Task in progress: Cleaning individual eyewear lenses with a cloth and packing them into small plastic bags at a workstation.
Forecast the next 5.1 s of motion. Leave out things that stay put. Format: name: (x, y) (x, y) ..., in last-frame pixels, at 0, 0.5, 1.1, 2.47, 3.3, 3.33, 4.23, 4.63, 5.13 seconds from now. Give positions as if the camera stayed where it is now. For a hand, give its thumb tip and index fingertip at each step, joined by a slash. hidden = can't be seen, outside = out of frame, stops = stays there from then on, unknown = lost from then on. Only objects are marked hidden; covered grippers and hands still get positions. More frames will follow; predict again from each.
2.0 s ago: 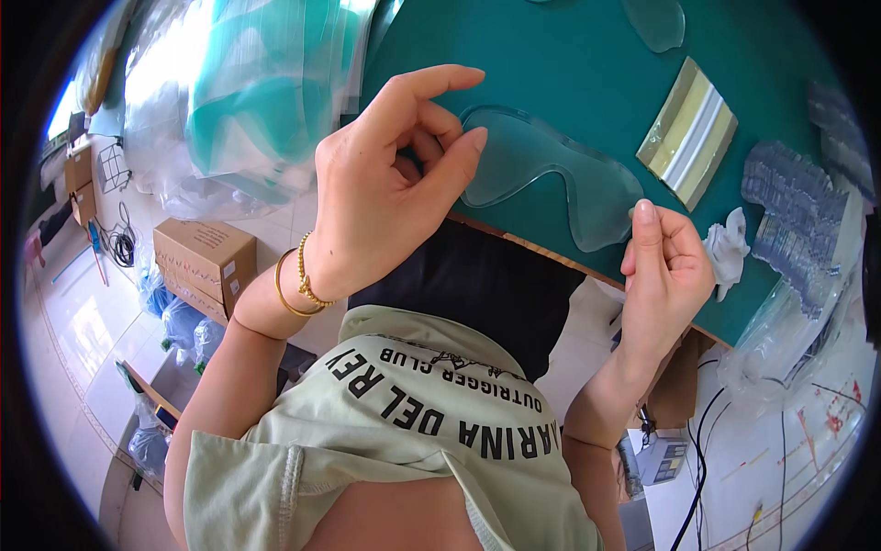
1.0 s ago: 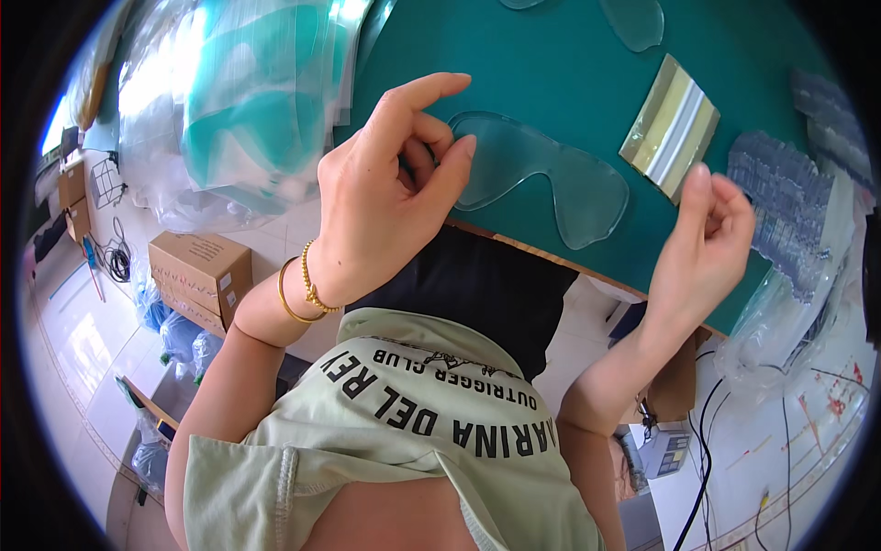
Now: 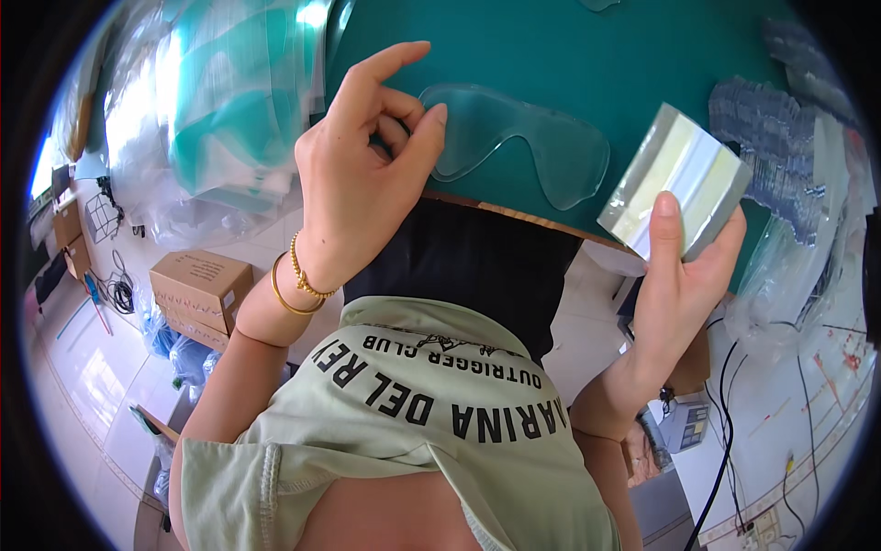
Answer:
yellow and white squeegee card: (676, 183) (632, 167) (629, 151) (501, 98) (512, 99) (534, 96) (597, 91) (662, 103) (662, 103)
clear goggle lens: (520, 121) (520, 121) (520, 121) (520, 121) (520, 121) (520, 121) (520, 121) (567, 155) outside
clear goggle lens: hidden hidden hidden hidden hidden hidden hidden (811, 176) (843, 167)
thin lens-shaped protective film: (520, 123) (550, 149) (514, 121) (434, 138) (442, 130) (453, 131) hidden hidden hidden
left hand: (434, 119)/(423, 56) (494, 151)/(444, 8) (414, 127)/(382, 49) (407, 138)/(388, 62) (420, 135)/(396, 59) (420, 137)/(397, 59) (408, 164)/(427, 106) (494, 121)/(503, 107) outside
right hand: (666, 194)/(687, 176) (627, 167)/(652, 151) (646, 156)/(648, 134) (502, 108)/(531, 75) (515, 102)/(549, 75) (526, 99)/(557, 78) (613, 96)/(609, 82) (834, 195)/(826, 179) (836, 214)/(847, 180)

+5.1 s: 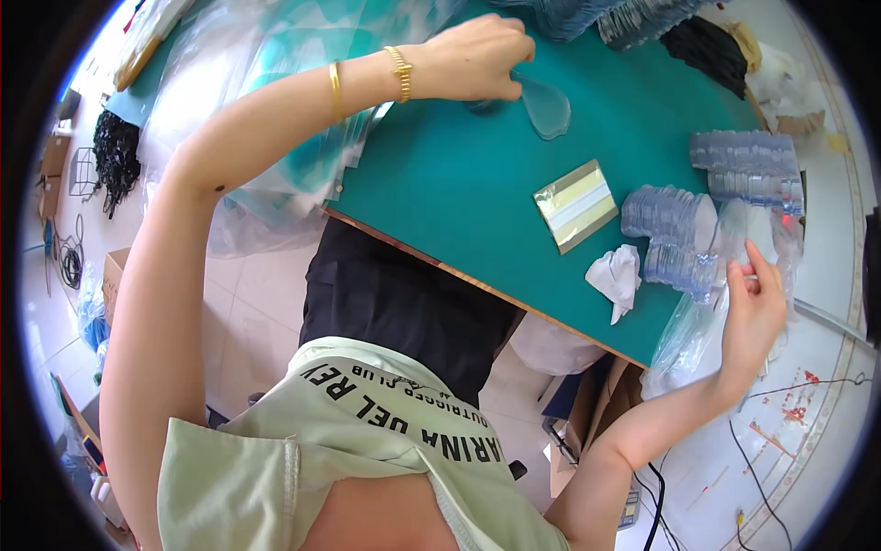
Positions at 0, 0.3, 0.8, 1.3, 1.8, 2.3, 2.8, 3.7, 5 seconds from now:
yellow and white squeegee card: (575, 205) (575, 205) (590, 159) stops
white cleaning cloth: (615, 280) (615, 280) (613, 276) (612, 274) (430, 211) (440, 203) (526, 243) hidden hidden
clear goggle lens: (537, 99) (518, 86) stops
clear goggle lens: (743, 234) (474, 221) (490, 221) (486, 199) stops
left hand: (512, 78)/(520, 55) (456, 126)/(461, 101) (424, 251)/(452, 179) (422, 244)/(445, 177) (424, 236)/(437, 174) (422, 238)/(443, 172) (423, 236)/(433, 176) (253, 135)/(223, 88) (206, 158)/(196, 149)
right hand: (733, 269)/(744, 241) (513, 237)/(525, 206) (591, 199)/(602, 171) (628, 263)/(642, 261) (439, 240)/(436, 223) (456, 221)/(455, 211) (529, 251)/(534, 250) (607, 228)/(610, 216) (497, 24)/(496, 32)

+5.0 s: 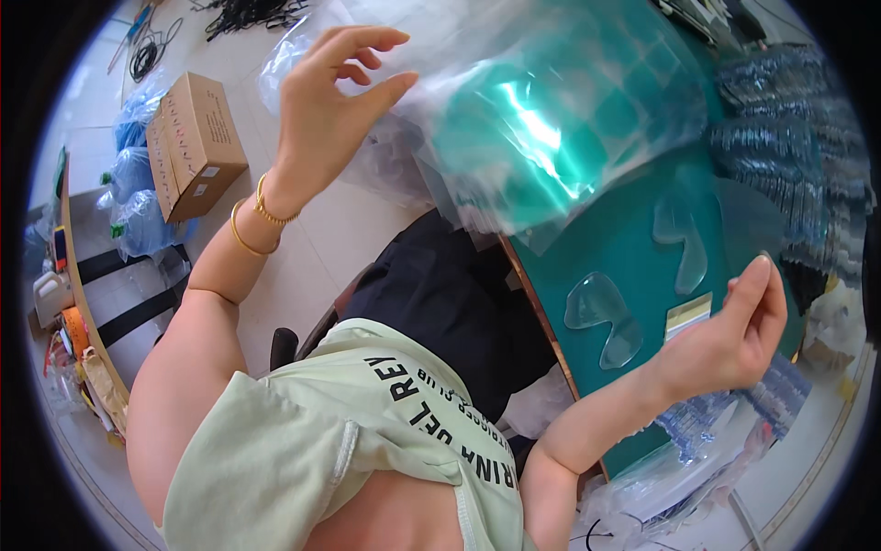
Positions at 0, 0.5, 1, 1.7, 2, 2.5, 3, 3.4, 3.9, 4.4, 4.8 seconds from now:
yellow and white squeegee card: (688, 317) (688, 317) (688, 317) (688, 317) (688, 317) (688, 317) (688, 317) (688, 317) (687, 360) (656, 367) (654, 359)
thin lens-shaped protective film: (743, 218) (594, 410) (600, 382) (618, 316) (616, 312) (616, 312) (607, 309) (616, 313) stops
left hand: (418, 86)/(411, 66) (552, 375)/(564, 356) (574, 360)/(571, 347) (586, 288)/(604, 261) stops
right hand: (752, 256)/(743, 251) (628, 402)/(635, 378) (620, 408)/(613, 410) (626, 369)/(619, 370) (623, 367)/(616, 367) (623, 365)/(615, 367) (622, 365)/(614, 367) (685, 343)/(672, 362) (676, 362)/(686, 360) (636, 373)/(653, 375) (648, 368)/(650, 361)

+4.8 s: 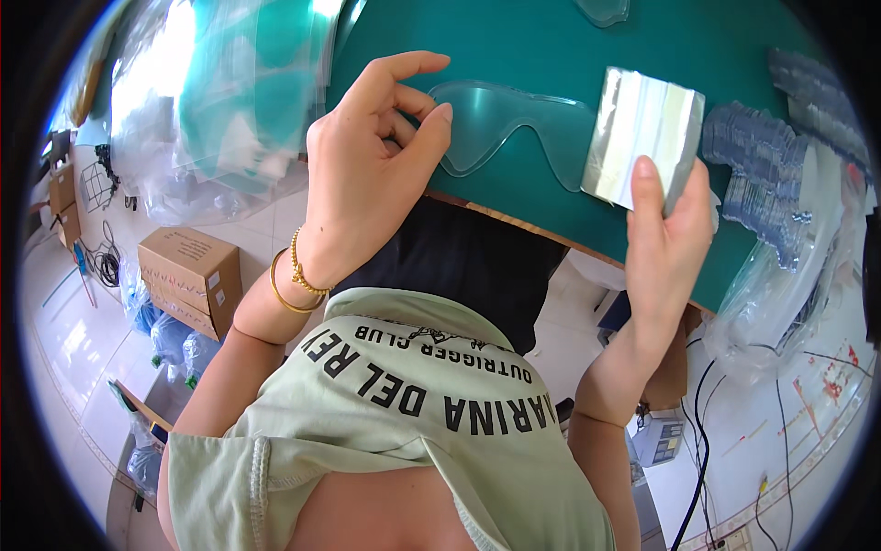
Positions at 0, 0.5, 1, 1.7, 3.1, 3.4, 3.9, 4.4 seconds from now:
yellow and white squeegee card: (643, 139) (582, 87) (568, 70) (492, 86) (661, 81) stops
white cleaning cloth: (714, 209) (714, 209) (714, 209) (714, 209) (714, 209) (714, 209) (714, 209) (449, 144)
clear goggle lens: (527, 112) (527, 112) (527, 112) (527, 112) outside outside stops
clear goggle lens: hidden hidden hidden hidden (805, 180) (835, 191) (527, 124) (527, 124)
thin lens-shaped protective film: (527, 113) (494, 127) (476, 124) hidden hidden hidden hidden hidden
left hand: (443, 116)/(437, 74) (462, 125)/(436, 42) (428, 129)/(409, 62) (411, 136)/(407, 74) outside outside (427, 139)/(445, 45) (434, 167)/(463, 81)
right hand: (646, 156)/(651, 144) (577, 106)/(599, 107) (565, 79)/(585, 84) (492, 116)/(528, 113) (806, 217)/(821, 170) (831, 236)/(856, 195) (682, 176)/(694, 156) (474, 157)/(467, 140)

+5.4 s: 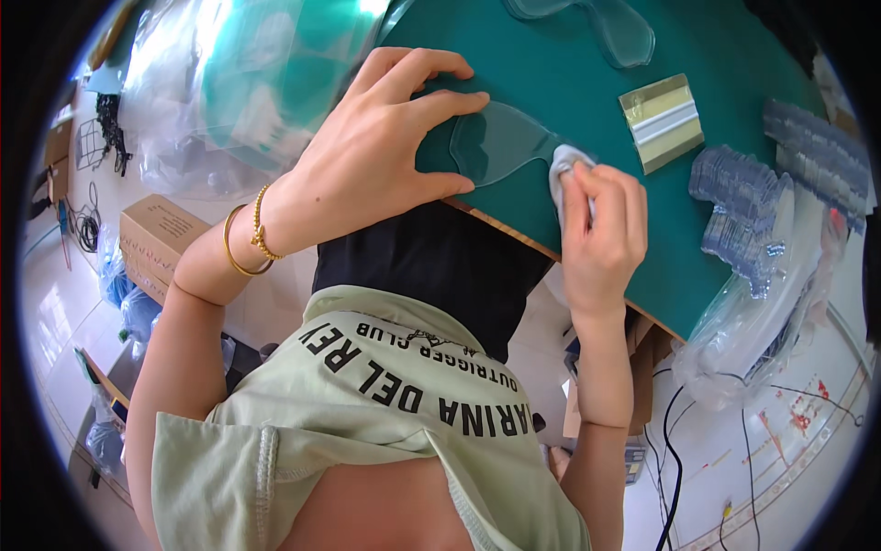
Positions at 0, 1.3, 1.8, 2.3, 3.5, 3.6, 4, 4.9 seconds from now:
white cleaning cloth: (566, 172) hidden hidden hidden (680, 249) stops
thin lens-shaped protective film: hidden hidden outside hidden (546, 149) (545, 148) (541, 147) (539, 147)
large clear plastic backing sheet: (282, 76) (320, 9) (302, 18) (352, 9) (286, 60) stops
left hand: (451, 172)/(478, 104) outside outside outside (470, 133)/(470, 98) (468, 132)/(469, 93) (466, 133)/(467, 78) (465, 133)/(461, 68)
right hand: (567, 180)/(577, 176) outside unknown

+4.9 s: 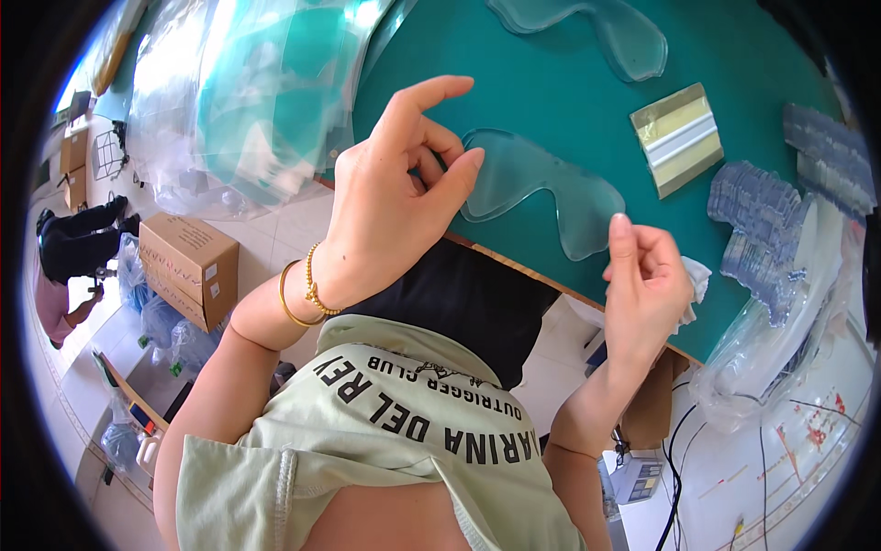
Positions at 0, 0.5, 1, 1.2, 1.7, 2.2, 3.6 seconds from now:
yellow and white squeegee card: (677, 139) (680, 123) (630, 207) (671, 235) (604, 241) (651, 218) (591, 133)
thin lens-shaped protective film: (548, 176) (559, 178) (548, 175) (555, 177) (548, 176) (553, 178) (498, 171)
left hand: (470, 163)/(462, 93) (476, 163)/(471, 91) (471, 158)/(465, 85) (474, 159)/(464, 86) (466, 158)/(460, 87) (471, 157)/(469, 85) (457, 162)/(443, 82)
right hand: (632, 213)/(625, 236) (661, 134)/(721, 170) (622, 233)/(649, 219) (660, 254)/(682, 239) (594, 274)/(610, 257) (644, 243)/(656, 226) (582, 157)/(602, 178)

